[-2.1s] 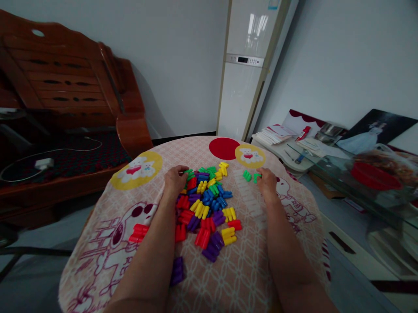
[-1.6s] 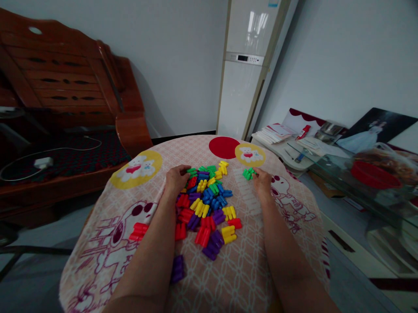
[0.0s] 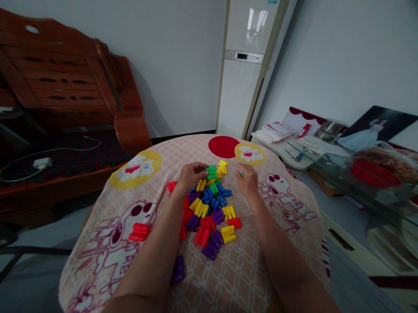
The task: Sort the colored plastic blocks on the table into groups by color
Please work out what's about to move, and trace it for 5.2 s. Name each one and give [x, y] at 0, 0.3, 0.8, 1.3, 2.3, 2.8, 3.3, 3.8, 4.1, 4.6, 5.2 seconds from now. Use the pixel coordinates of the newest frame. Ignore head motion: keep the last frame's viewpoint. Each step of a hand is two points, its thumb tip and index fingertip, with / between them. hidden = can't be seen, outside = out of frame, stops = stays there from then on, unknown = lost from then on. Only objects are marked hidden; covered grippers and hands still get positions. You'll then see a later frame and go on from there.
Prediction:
green plastic block: [211, 170] [216, 175] [242, 174] [242, 176] [246, 176] stops
green plastic block: [212, 169] [212, 169] [212, 169] [212, 169] [222, 184] [253, 180] stops
green plastic block: [211, 181] [211, 181] [211, 181] [211, 181] [211, 181] [211, 181] [211, 181] [219, 187] [219, 183] [220, 176] [257, 180]
left hand: [209, 174]/[209, 168] [214, 178]/[212, 172] [212, 174]/[210, 169] [203, 170]/[203, 167] [202, 177]/[206, 174] [202, 177]/[206, 174] [202, 177]/[205, 174] [204, 182]/[211, 178] [207, 180]/[210, 178] [214, 173]/[219, 171] [206, 168]/[208, 167]
right hand: [235, 171]/[232, 168] [215, 181]/[211, 173] [245, 174]/[240, 171] [243, 170]/[241, 171] [227, 187]/[219, 181] [261, 178]/[253, 177] [257, 175]/[250, 171] [219, 190]/[212, 184] [218, 187]/[211, 182] [219, 182]/[217, 171] [260, 177]/[258, 175]

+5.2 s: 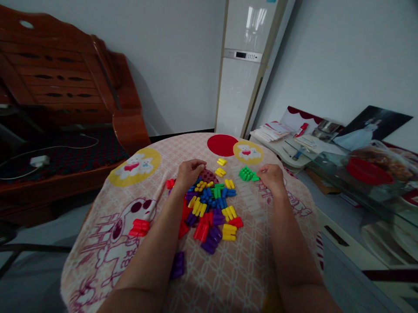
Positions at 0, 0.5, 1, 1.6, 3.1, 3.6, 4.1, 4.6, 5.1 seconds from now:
green plastic block: hidden [202, 167] [202, 168] [202, 170] [224, 173] [232, 176] [248, 179] [246, 182] hidden
green plastic block: [216, 193] [216, 193] [211, 198] [233, 173] hidden hidden hidden [237, 181] [237, 181]
left hand: [204, 166]/[206, 164] [201, 166]/[202, 165] [204, 169]/[206, 167] [202, 168]/[204, 166] [222, 175]/[220, 173] [231, 182]/[228, 176] [219, 171]/[219, 166] [217, 170]/[217, 166] [217, 175]/[218, 173]
right hand: [258, 174]/[256, 173] [249, 171]/[249, 173] [212, 200]/[208, 193] [235, 177]/[231, 170] [232, 172]/[227, 169] [234, 179]/[231, 178] [253, 180]/[248, 178] [252, 181]/[246, 178] [239, 184]/[240, 182]

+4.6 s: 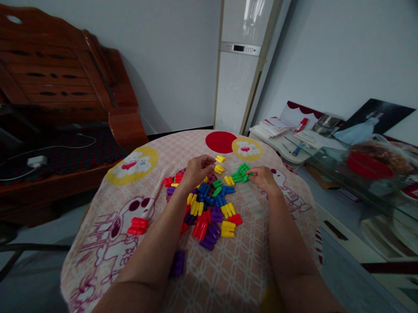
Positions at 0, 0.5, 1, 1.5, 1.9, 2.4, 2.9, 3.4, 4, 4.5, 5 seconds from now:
green plastic block: [217, 183] [217, 183] [217, 183] hidden hidden hidden hidden [238, 169] [243, 170] hidden hidden
green plastic block: [217, 191] [217, 191] [217, 191] [217, 191] [217, 191] [217, 191] [217, 191] [217, 191] [217, 191] [218, 190] [217, 173]
left hand: [215, 167]/[215, 163] [215, 172]/[216, 170] [214, 172]/[216, 170] [226, 176]/[228, 173] [236, 181]/[237, 173] [243, 178]/[237, 168] [216, 182]/[217, 181] [235, 173]/[236, 170] [218, 177]/[221, 172] [216, 193]/[218, 191] [214, 175]/[215, 170]
right hand: [251, 177]/[245, 174] [238, 181]/[239, 179] [234, 182]/[239, 180] [256, 163]/[257, 159] [252, 165]/[249, 162] [252, 165]/[249, 163] [253, 165]/[250, 163] [244, 166]/[240, 166] [260, 177]/[254, 176] [259, 172]/[254, 171] [215, 179]/[210, 170]

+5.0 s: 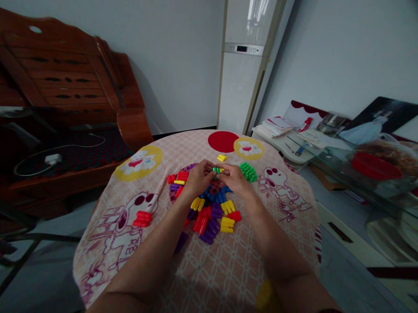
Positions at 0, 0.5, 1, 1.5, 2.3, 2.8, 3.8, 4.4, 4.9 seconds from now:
green plastic block: [217, 170] [258, 161] [254, 174] [252, 175] [252, 175] hidden hidden hidden hidden
red plastic block: [171, 178] [171, 178] [171, 178] [171, 178] [171, 178] [202, 171] [196, 170] [190, 168] [190, 168]
left hand: [215, 173]/[215, 169] [213, 167]/[214, 157] [200, 160]/[199, 152] [174, 149]/[174, 142] [167, 180]/[166, 177] [202, 174]/[206, 165] [195, 172]/[200, 163] [210, 179]/[214, 176] [201, 177]/[207, 174]
right hand: [215, 177]/[211, 168] [260, 160]/[259, 157] [258, 169]/[255, 168] [183, 232]/[177, 220] [211, 180]/[208, 183] [235, 171]/[229, 170] [222, 177]/[217, 176] [225, 176]/[219, 174] [228, 193]/[224, 190]

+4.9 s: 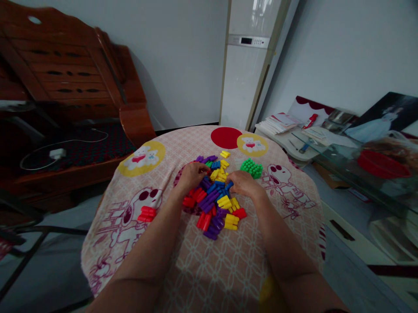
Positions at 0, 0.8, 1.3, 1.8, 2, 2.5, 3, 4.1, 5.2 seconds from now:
blue plastic block: hidden [221, 189] [231, 171] [277, 166] stops
blue plastic block: hidden hidden [224, 195] [224, 195] [224, 195] [224, 195] [226, 198] [287, 172] [280, 172]
left hand: [204, 173]/[210, 171] [208, 172]/[210, 170] [212, 189]/[212, 187] [207, 188]/[214, 188] [207, 182]/[214, 181] [209, 174]/[212, 171] [207, 176]/[211, 173] stops
right hand: [232, 189]/[228, 187] [219, 198]/[220, 193] [232, 178]/[235, 177] [279, 168]/[278, 166] [278, 168]/[277, 165] [224, 191]/[222, 191] [221, 197]/[223, 194] [284, 174]/[283, 173] [282, 168]/[277, 175]

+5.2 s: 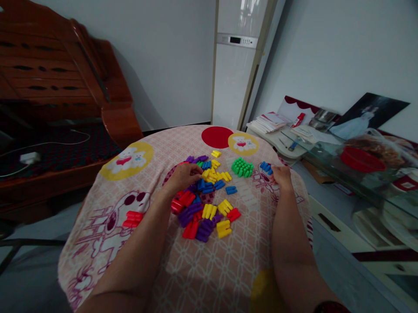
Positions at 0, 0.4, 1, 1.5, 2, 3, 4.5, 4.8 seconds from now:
blue plastic block: [208, 189] [208, 189] [208, 189] [207, 189] [216, 177] hidden [273, 174] [271, 172]
left hand: [199, 177]/[203, 175] [198, 176]/[202, 174] [203, 183]/[204, 183] [200, 173]/[202, 175] [200, 171]/[200, 173] [198, 170]/[197, 172] stops
right hand: [272, 166]/[268, 173] [274, 163]/[269, 167] [204, 188]/[206, 185] [210, 190]/[210, 189] [220, 178]/[221, 178] [263, 164]/[261, 164] [275, 172]/[275, 177] [276, 170]/[273, 176]

